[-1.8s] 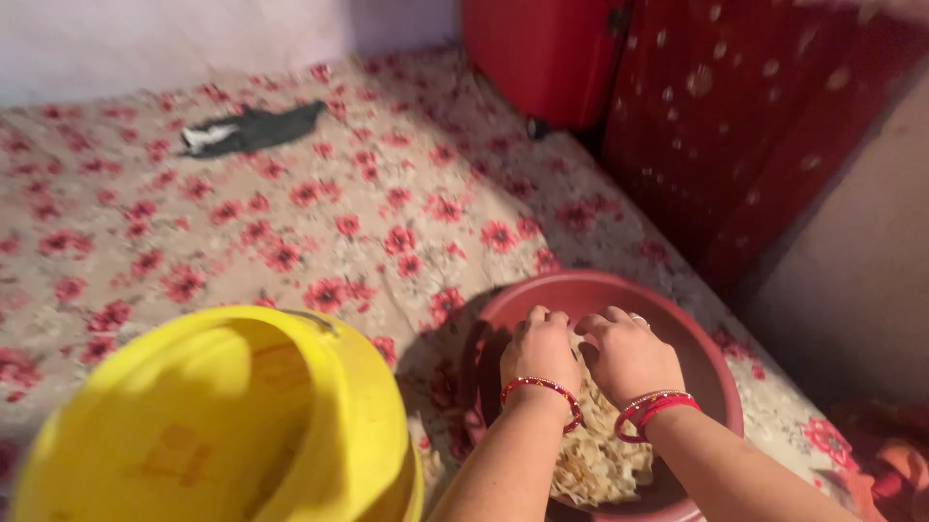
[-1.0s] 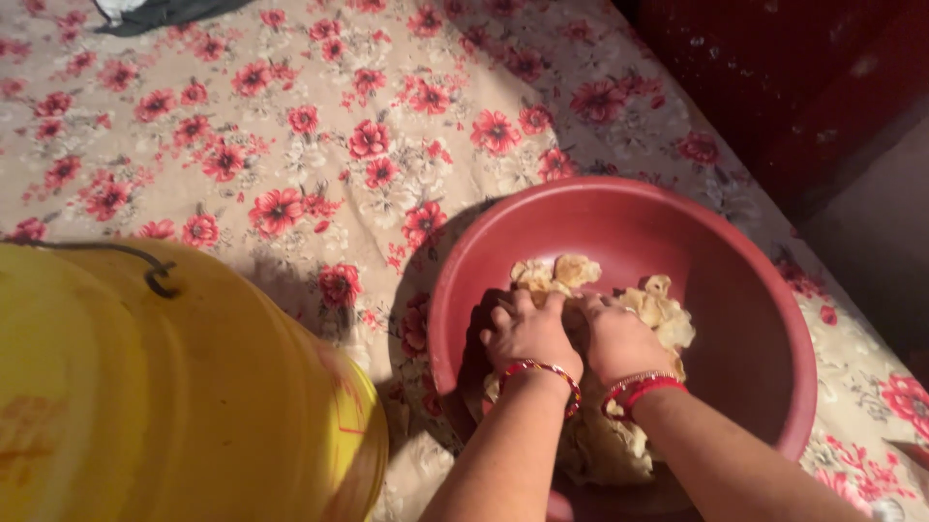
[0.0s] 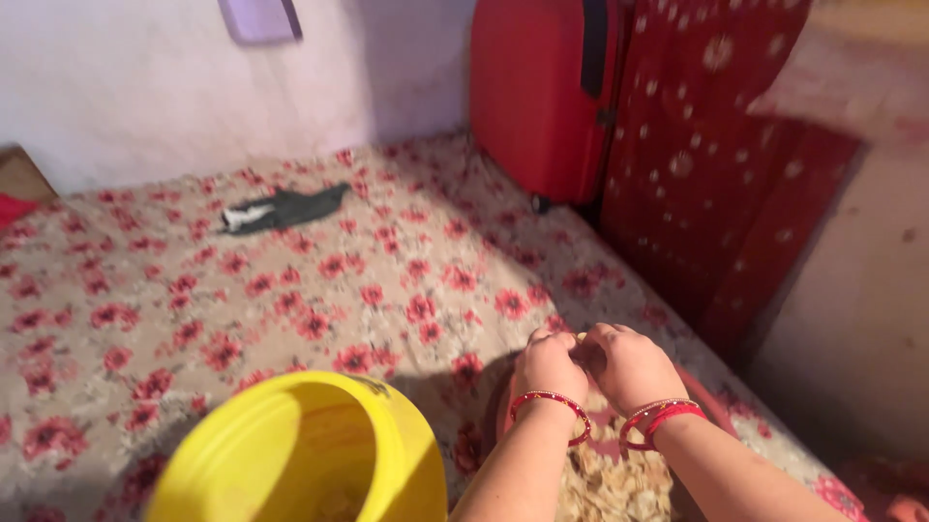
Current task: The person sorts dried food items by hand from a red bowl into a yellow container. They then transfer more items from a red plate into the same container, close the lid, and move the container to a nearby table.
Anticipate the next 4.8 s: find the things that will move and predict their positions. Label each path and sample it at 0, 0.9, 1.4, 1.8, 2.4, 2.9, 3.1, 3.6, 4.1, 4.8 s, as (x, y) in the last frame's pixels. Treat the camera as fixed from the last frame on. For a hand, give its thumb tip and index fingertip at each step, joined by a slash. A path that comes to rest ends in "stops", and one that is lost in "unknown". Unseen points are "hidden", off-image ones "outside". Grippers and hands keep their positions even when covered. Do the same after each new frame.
handful of dried chips: hidden hidden hidden hidden hidden (606, 489) (608, 485) (621, 447) (651, 411) (532, 344)
left hand: (569, 361)/(576, 342) (291, 374)/(302, 364) (280, 387)/(292, 361) (323, 369)/(325, 334) (574, 415)/(575, 380) outside/(575, 453) (589, 510)/(592, 475) (582, 439)/(580, 424) (610, 398)/(609, 380) (484, 340)/(482, 317)
right hand: (588, 352)/(589, 342) (301, 367)/(308, 361) (303, 403)/(301, 365) (348, 383)/(361, 343) (610, 431)/(604, 409) (624, 515)/(615, 461) (617, 511)/(608, 484) (658, 440)/(656, 426) (687, 397)/(685, 385) (565, 320)/(567, 307)

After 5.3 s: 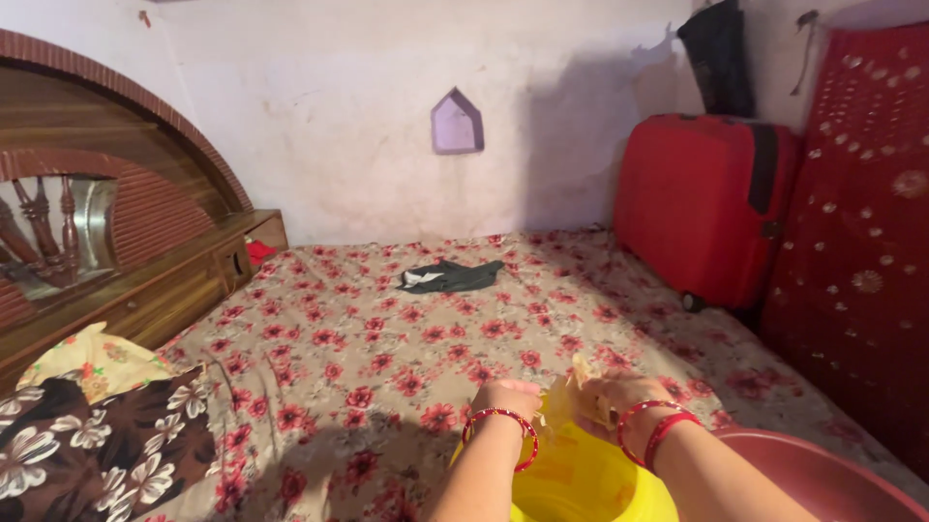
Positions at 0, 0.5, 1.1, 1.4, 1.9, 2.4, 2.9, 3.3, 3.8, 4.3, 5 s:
handful of dried chips: hidden hidden hidden hidden hidden outside outside outside (837, 430) (671, 403) hidden
left hand: (538, 399)/(538, 390) (536, 406)/(529, 414) (716, 386)/(722, 383) (771, 424)/(768, 423) outside outside outside/(779, 518) (789, 494)/(787, 482) (787, 393)/(790, 386) (636, 364)/(642, 363) (545, 381)/(557, 397)
right hand: (593, 379)/(591, 375) (577, 398)/(575, 396) (758, 379)/(744, 383) (859, 426)/(835, 434) outside outside outside (879, 513)/(884, 503) (889, 405)/(893, 400) (699, 368)/(702, 364) (587, 379)/(581, 385)

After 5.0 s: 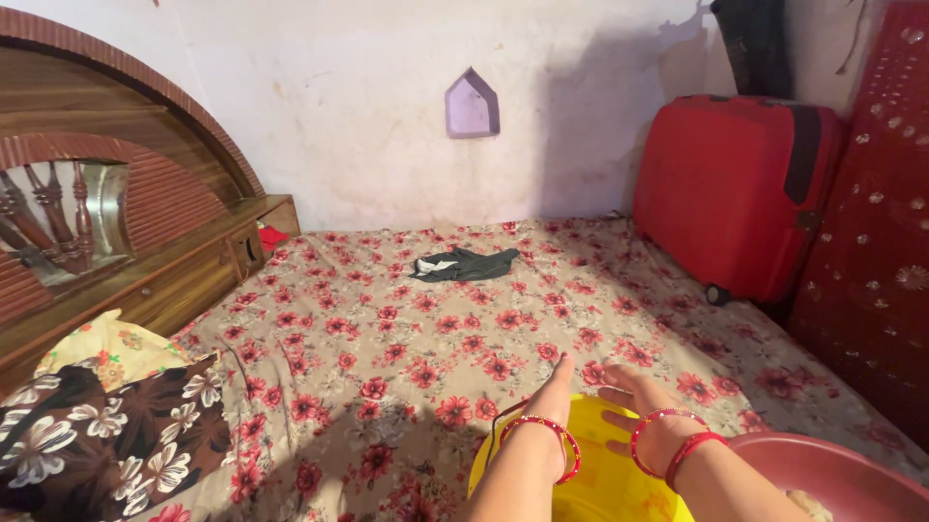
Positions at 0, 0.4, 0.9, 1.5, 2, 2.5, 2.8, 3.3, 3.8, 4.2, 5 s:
handful of dried chips: hidden hidden hidden hidden outside outside (892, 492) (912, 404) (753, 354) (621, 379) hidden
left hand: (567, 368)/(579, 384) (640, 338)/(654, 369) (786, 379)/(772, 405) (823, 490)/(778, 516) outside outside/(803, 509) (854, 473)/(841, 457) (885, 398)/(873, 384) (741, 357)/(732, 338) (603, 385)/(602, 375) (676, 385)/(682, 394)
right hand: (613, 368)/(605, 374) (684, 354)/(673, 368) (840, 394)/(819, 406) (880, 506)/(871, 516) outside outside/(900, 519) outside outside (784, 357)/(792, 342) (627, 387)/(637, 371) (689, 388)/(687, 388)

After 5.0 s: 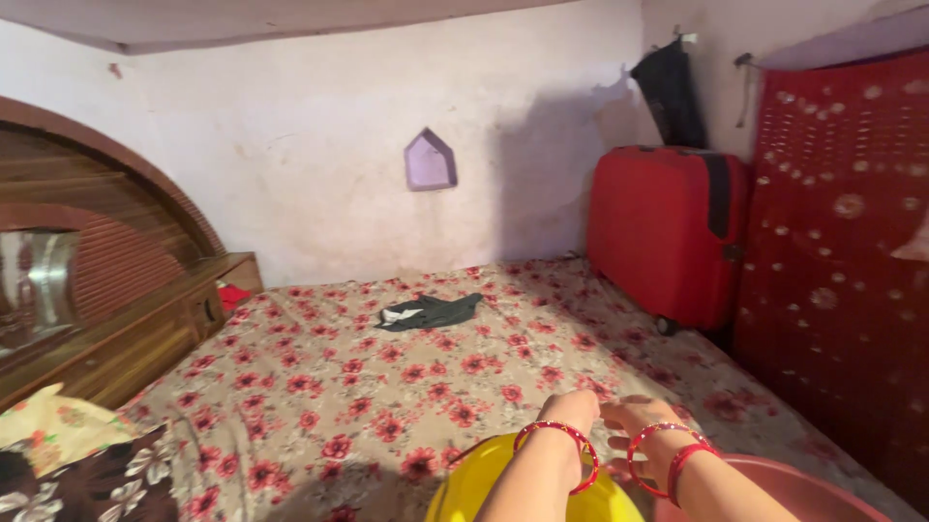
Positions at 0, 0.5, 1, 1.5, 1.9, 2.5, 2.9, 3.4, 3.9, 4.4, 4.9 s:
handful of dried chips: hidden hidden hidden hidden outside outside (817, 453) (782, 396) (614, 399) (531, 440) hidden
left hand: (591, 407)/(598, 415) (741, 445)/(740, 451) outside outside outside outside/(759, 507) (796, 432)/(784, 414) (758, 382)/(746, 363) (594, 388)/(589, 367) (514, 431)/(512, 413) (528, 449)/(534, 450)
right hand: (598, 408)/(599, 409) (760, 434)/(762, 439) outside outside outside (815, 519)/(811, 518) (827, 446)/(819, 432) (796, 387)/(794, 373) (621, 393)/(617, 372) (540, 432)/(540, 413) (552, 457)/(552, 433)

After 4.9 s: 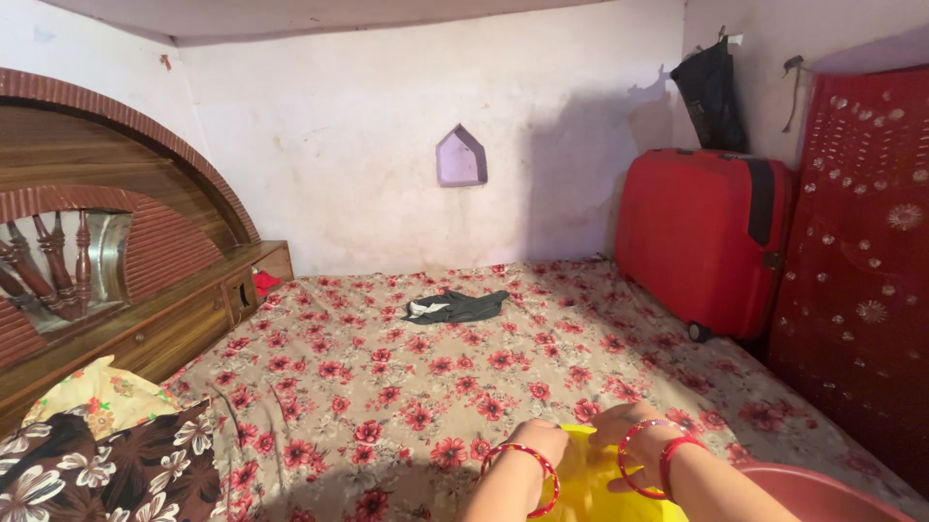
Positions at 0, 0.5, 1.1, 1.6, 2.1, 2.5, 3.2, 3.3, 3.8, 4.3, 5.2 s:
handful of dried chips: hidden hidden hidden hidden outside outside (866, 507) (872, 488) (879, 438) (766, 395) hidden
left hand: (566, 437)/(571, 439) (627, 415)/(625, 413) (797, 431)/(785, 426) outside outside outside (790, 495)/(798, 481) (801, 498)/(802, 475) (830, 440)/(832, 419) (725, 398)/(721, 379) (559, 444)/(571, 437)
right hand: (592, 443)/(591, 422) (643, 415)/(639, 398) (802, 437)/(796, 433) outside outside outside (875, 508)/(888, 481) (876, 493)/(893, 463) (880, 444)/(897, 408) (770, 399)/(783, 361) (590, 464)/(589, 427)

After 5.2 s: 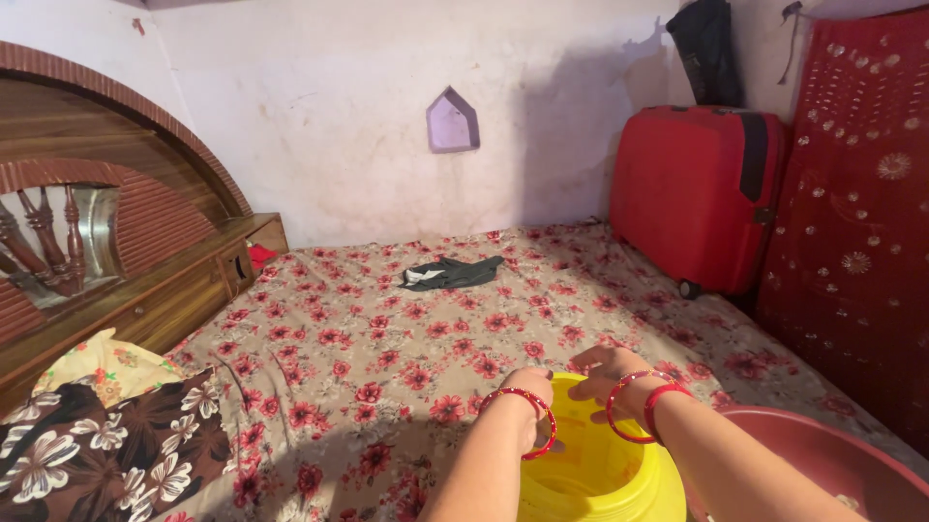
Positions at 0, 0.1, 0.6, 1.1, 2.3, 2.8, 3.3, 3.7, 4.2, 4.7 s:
handful of dried chips: hidden hidden hidden hidden outside (837, 458) (739, 355) (608, 356) hidden hidden
left hand: (544, 379)/(555, 374) (543, 382)/(557, 370) (631, 344)/(637, 324) (752, 428)/(751, 407) outside (829, 459)/(831, 444) (728, 356)/(728, 341) (601, 357)/(604, 343) (564, 390)/(574, 386) (612, 353)/(611, 340)
right hand: (571, 392)/(571, 362) (576, 391)/(575, 365) (653, 366)/(659, 342) (789, 436)/(783, 419) outside (837, 475)/(838, 443) (735, 377)/(735, 341) (601, 376)/(607, 345) (572, 413)/(571, 381) (629, 371)/(622, 347)

